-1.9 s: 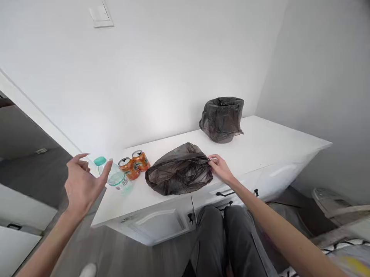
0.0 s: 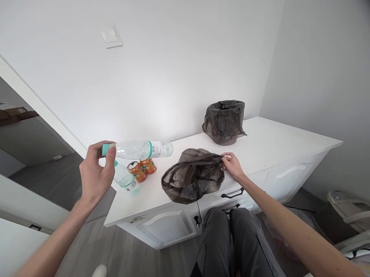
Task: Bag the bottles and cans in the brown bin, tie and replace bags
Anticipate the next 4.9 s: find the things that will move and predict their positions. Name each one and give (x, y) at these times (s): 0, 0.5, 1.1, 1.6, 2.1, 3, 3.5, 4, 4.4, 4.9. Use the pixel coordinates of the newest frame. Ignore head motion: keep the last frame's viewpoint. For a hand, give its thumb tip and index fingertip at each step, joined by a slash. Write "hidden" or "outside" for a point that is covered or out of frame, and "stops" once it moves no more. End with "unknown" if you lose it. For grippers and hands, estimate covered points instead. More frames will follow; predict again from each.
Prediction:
spare black trash bag: (193, 176) (199, 177) (198, 184) (191, 191) (195, 195) (209, 177) (228, 150) (210, 173) (209, 177) (205, 171)
clear bottle with teal cap: (140, 150) (141, 168) (144, 167) stops
left hand: (113, 149)/(112, 146) (141, 153)/(134, 152) (141, 152)/(134, 152) (148, 152)/(143, 142) (181, 191)/(193, 184) (171, 180)/(178, 173) (196, 158)/(197, 161) (183, 148)/(180, 139) (193, 220)/(205, 184) (177, 169)/(178, 165)
right hand: (220, 159)/(222, 156) (224, 159)/(225, 155) (220, 166)/(218, 163) (210, 194)/(207, 194) (206, 171)/(208, 161) (226, 149)/(227, 149) (239, 114)/(237, 115) (238, 146)/(238, 148) (244, 177)/(234, 154) (239, 164)/(239, 168)

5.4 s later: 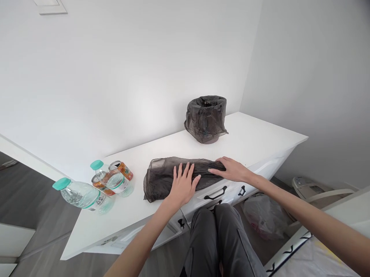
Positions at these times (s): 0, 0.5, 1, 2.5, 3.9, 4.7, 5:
spare black trash bag: (179, 175) (172, 179) (123, 194) (165, 184) (203, 170) stops
left hand: (199, 179)/(197, 164) (181, 194)/(190, 183) (163, 207)/(168, 194) (173, 186)/(176, 174) (155, 199)/(154, 186) stops
right hand: (212, 169)/(215, 164) (193, 184)/(197, 191) (162, 167)/(160, 175) (183, 178)/(179, 169) (207, 170)/(206, 156) (191, 174)/(190, 165) (191, 174)/(190, 165)

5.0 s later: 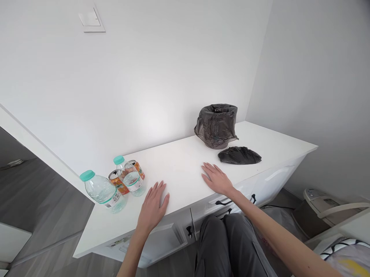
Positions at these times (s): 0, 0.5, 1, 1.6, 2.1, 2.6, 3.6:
black bin liner bag: (216, 124) (216, 124) (208, 125) (192, 137) (182, 150) (188, 153) (191, 151)
brown plastic bin: (217, 135) (217, 135) (211, 134) (195, 145) (186, 159) (191, 162) (191, 162)
clear bottle with teal cap: (131, 178) (131, 178) (131, 178) (131, 178) (131, 178) (131, 178) (141, 114)
right hand: (204, 175)/(202, 166) (203, 175)/(200, 168) (210, 130)/(209, 126) (203, 136)/(199, 134) (201, 156)/(192, 155) (216, 162)/(214, 163) (216, 165)/(215, 168)

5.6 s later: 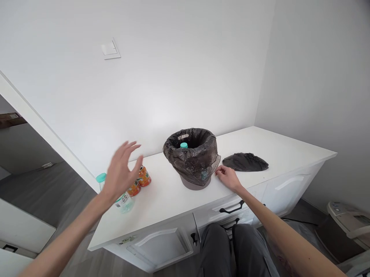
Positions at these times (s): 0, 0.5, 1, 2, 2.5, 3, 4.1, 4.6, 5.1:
clear bottle with teal cap: (120, 199) (114, 199) (182, 126) hidden hidden hidden hidden hidden hidden
orange soda can: (143, 177) (143, 177) (143, 177) (143, 177) (144, 177) (165, 122) (194, 146) stops
orange soda can: (134, 188) (134, 188) (134, 188) (134, 188) (134, 188) (134, 188) (130, 185) (128, 177) (183, 117)
left hand: (143, 160)/(141, 147) (112, 185)/(115, 176) (179, 108)/(173, 103) (148, 139)/(148, 139) (146, 173)/(145, 167) (167, 123)/(156, 104) (135, 182)/(128, 174) (135, 175)/(123, 165) (187, 120)/(176, 104)

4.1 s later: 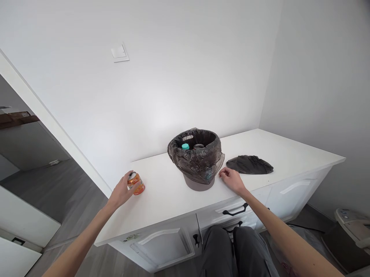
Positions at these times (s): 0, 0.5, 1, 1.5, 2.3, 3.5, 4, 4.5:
black bin liner bag: (195, 157) (195, 157) (195, 157) (195, 157) (192, 150) (193, 133) (195, 132) (192, 130)
orange soda can: (136, 183) (135, 175) (192, 117) (206, 134) (194, 143) hidden hidden hidden
left hand: (141, 181)/(134, 172) (141, 173)/(130, 164) (195, 121)/(184, 105) (208, 142)/(204, 126) (167, 140)/(169, 144) (169, 109)/(164, 109) (185, 104)/(180, 105) (162, 108)/(157, 106)
right hand: (223, 174)/(220, 177) (223, 174)/(220, 177) (224, 172)/(220, 175) (224, 171)/(220, 173) (216, 130)/(218, 129) (218, 100)/(222, 98) (208, 99)/(211, 97) (214, 93)/(220, 90)

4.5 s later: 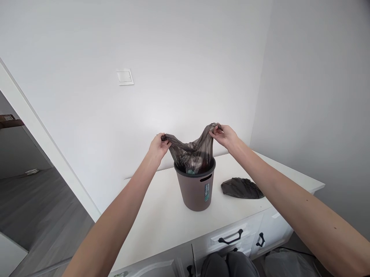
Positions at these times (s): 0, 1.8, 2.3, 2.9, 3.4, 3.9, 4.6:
black bin liner bag: (193, 155) (138, 216) (145, 233) (155, 239) (152, 233) (154, 250) (149, 248)
right hand: (215, 125)/(220, 124) (188, 167)/(186, 156) (203, 184)/(210, 192) (206, 171)/(206, 184) (167, 190)/(168, 185) (135, 206)/(144, 216) (189, 190)/(190, 189)

